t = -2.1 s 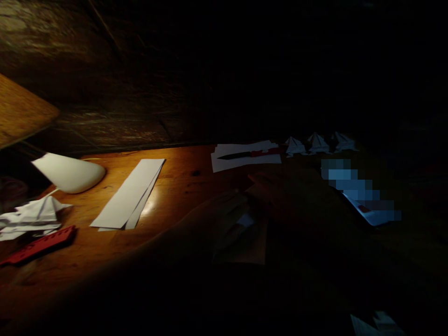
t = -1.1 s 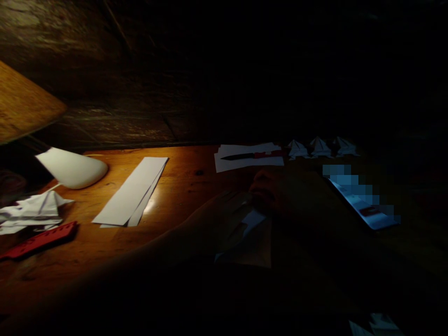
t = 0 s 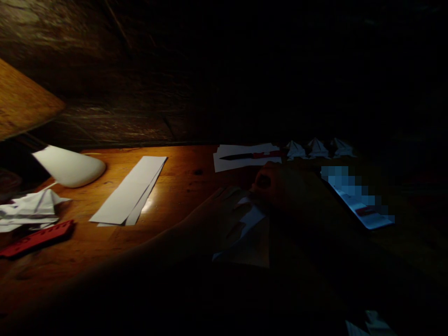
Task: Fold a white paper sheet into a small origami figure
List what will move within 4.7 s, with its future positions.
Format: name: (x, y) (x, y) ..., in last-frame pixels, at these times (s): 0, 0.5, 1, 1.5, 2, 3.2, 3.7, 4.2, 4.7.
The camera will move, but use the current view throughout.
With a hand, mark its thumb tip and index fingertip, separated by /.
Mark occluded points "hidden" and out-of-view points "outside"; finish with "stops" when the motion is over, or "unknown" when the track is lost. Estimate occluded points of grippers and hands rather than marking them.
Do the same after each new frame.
creased white paper sheet: (245, 226) (245, 226) (245, 224) (246, 226) (246, 226) (245, 226) (245, 225) (243, 221) (246, 216)
left hand: (241, 225)/(252, 210) (241, 223)/(251, 209) (240, 223)/(251, 210) (237, 223)/(250, 209) (240, 223)/(251, 208) (237, 229)/(243, 211) (239, 229)/(244, 210) (238, 217)/(246, 195) (232, 198)/(234, 197)
right hand: (253, 184)/(258, 184) (260, 178)/(261, 180) (268, 172)/(269, 174) (258, 181)/(259, 175) (268, 172)/(268, 173) (269, 172)/(267, 174) (271, 172)/(268, 174) (270, 171)/(265, 168) (254, 206)/(254, 168)

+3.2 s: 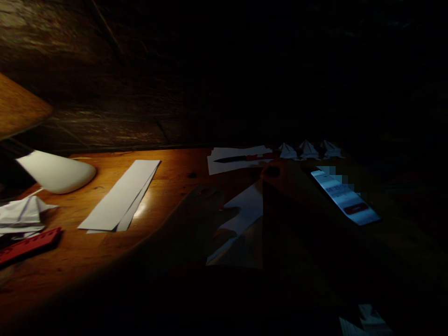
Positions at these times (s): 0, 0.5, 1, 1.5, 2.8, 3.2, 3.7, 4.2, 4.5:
creased white paper sheet: (239, 228) (239, 227) (238, 223) (241, 217) (221, 224) (225, 227) (242, 232) (248, 211) (244, 206)
left hand: (231, 232)/(238, 213) (233, 231)/(238, 212) (233, 219)/(240, 197) (226, 201)/(228, 200) (226, 196)/(224, 193) (220, 189)/(216, 184) (227, 196)/(225, 191) (231, 198)/(227, 180) (229, 194)/(226, 181)
right hand: (263, 174)/(261, 176) (264, 174)/(262, 176) (263, 173)/(258, 170) (248, 208)/(248, 170) (238, 200)/(250, 165) (239, 205)/(235, 197) (243, 206)/(243, 201) (247, 187)/(258, 192) (246, 187)/(246, 186)

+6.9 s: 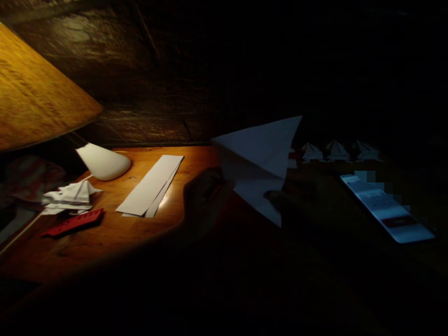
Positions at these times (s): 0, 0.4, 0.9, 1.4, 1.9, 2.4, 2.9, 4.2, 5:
creased white paper sheet: (260, 168) (257, 194) (258, 194) (260, 188) (262, 184) (268, 198) (261, 210) (255, 205) (255, 205)
left hand: (232, 181)/(229, 184) (247, 187)/(245, 180) (250, 195)/(248, 188) (244, 188)/(244, 182) (242, 179)/(241, 179) (242, 182)/(243, 180) (236, 181)/(240, 185) (251, 209)/(253, 205) (251, 206)/(250, 206)

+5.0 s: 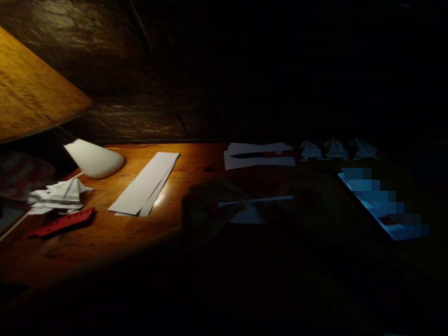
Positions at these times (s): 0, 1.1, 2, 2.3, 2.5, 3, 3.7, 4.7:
creased white paper sheet: (253, 204) (259, 228) (250, 207) (252, 204) (252, 206) (253, 217) (255, 224) (255, 253)
left hand: (249, 205)/(248, 205) (253, 198)/(251, 205) (249, 211)/(253, 207) (246, 206)/(246, 204) (249, 209)/(244, 209) (246, 201)/(242, 206) (242, 188)/(236, 199) (257, 208)/(248, 213)
right hand: (264, 205)/(269, 208) (257, 198)/(262, 204) (266, 205)/(261, 202) (265, 203)/(266, 205) (266, 203)/(270, 210) (267, 199)/(275, 210) (264, 186)/(275, 199) (253, 212)/(258, 215)

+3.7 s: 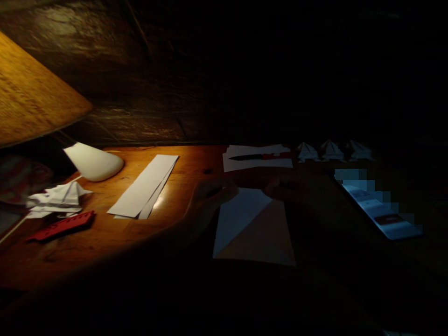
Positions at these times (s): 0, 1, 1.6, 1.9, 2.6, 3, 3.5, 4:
creased white paper sheet: (253, 225) (254, 253) (253, 230) (254, 222) (248, 224) (245, 227) (252, 245) (246, 256)
left hand: (240, 190)/(234, 201) (256, 209)/(247, 214) (244, 189)/(233, 199) (241, 188)/(231, 196) (244, 193)/(235, 198) (244, 196)/(236, 199) (250, 206)/(247, 211) (252, 215)/(246, 219)
right hand: (262, 188)/(273, 200) (251, 214)/(257, 216) (261, 196)/(266, 203) (262, 189)/(269, 200) (260, 191)/(265, 200) (256, 199)/(263, 205) (255, 208)/(263, 211) (253, 216)/(256, 219)

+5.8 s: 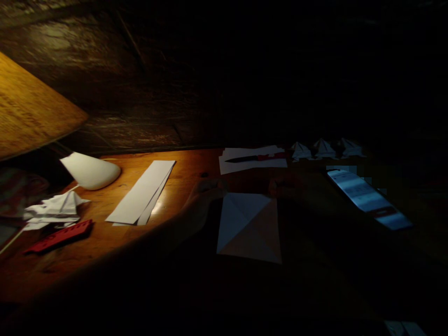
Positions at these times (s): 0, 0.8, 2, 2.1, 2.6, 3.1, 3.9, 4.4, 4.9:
creased white paper sheet: (250, 225) (252, 207) (255, 224) (256, 226) (254, 191) (241, 197) (248, 195) stops
left hand: (227, 180)/(230, 179) (226, 187)/(226, 184) (241, 214)/(248, 214) (241, 214)/(248, 216) (229, 190)/(227, 187) (238, 209)/(239, 191) (241, 205)/(232, 209) (241, 207)/(238, 208) (241, 212)/(247, 208)
right hand: (267, 195)/(273, 200) (271, 193)/(262, 186) (260, 211)/(257, 211) (259, 211)/(256, 211) (262, 188)/(265, 177) (261, 194)/(264, 177) (258, 196)/(265, 198) (257, 199)/(258, 201) (259, 208)/(258, 202)

